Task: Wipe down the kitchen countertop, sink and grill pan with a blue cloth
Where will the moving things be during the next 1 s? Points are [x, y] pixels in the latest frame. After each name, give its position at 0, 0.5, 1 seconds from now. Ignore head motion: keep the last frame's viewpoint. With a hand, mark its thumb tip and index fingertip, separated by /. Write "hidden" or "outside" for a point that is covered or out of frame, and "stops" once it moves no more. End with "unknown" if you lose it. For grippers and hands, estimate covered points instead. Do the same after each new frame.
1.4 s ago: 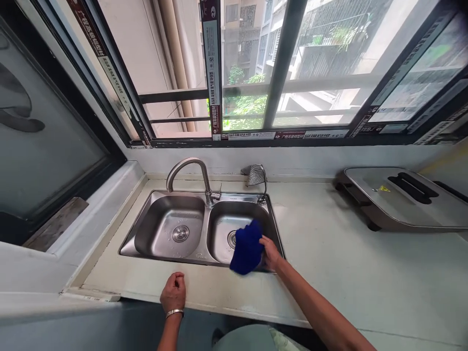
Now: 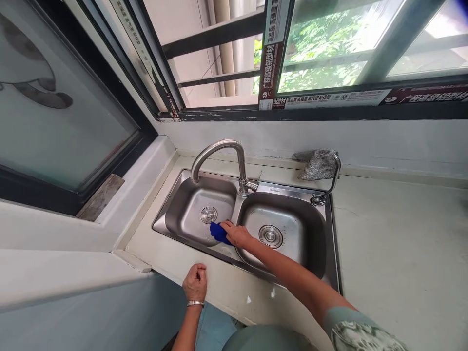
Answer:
blue cloth: [220, 232] [223, 228] [233, 258]
right hand: [229, 235]/[219, 225] [229, 237]/[220, 224] [245, 268]/[232, 257]

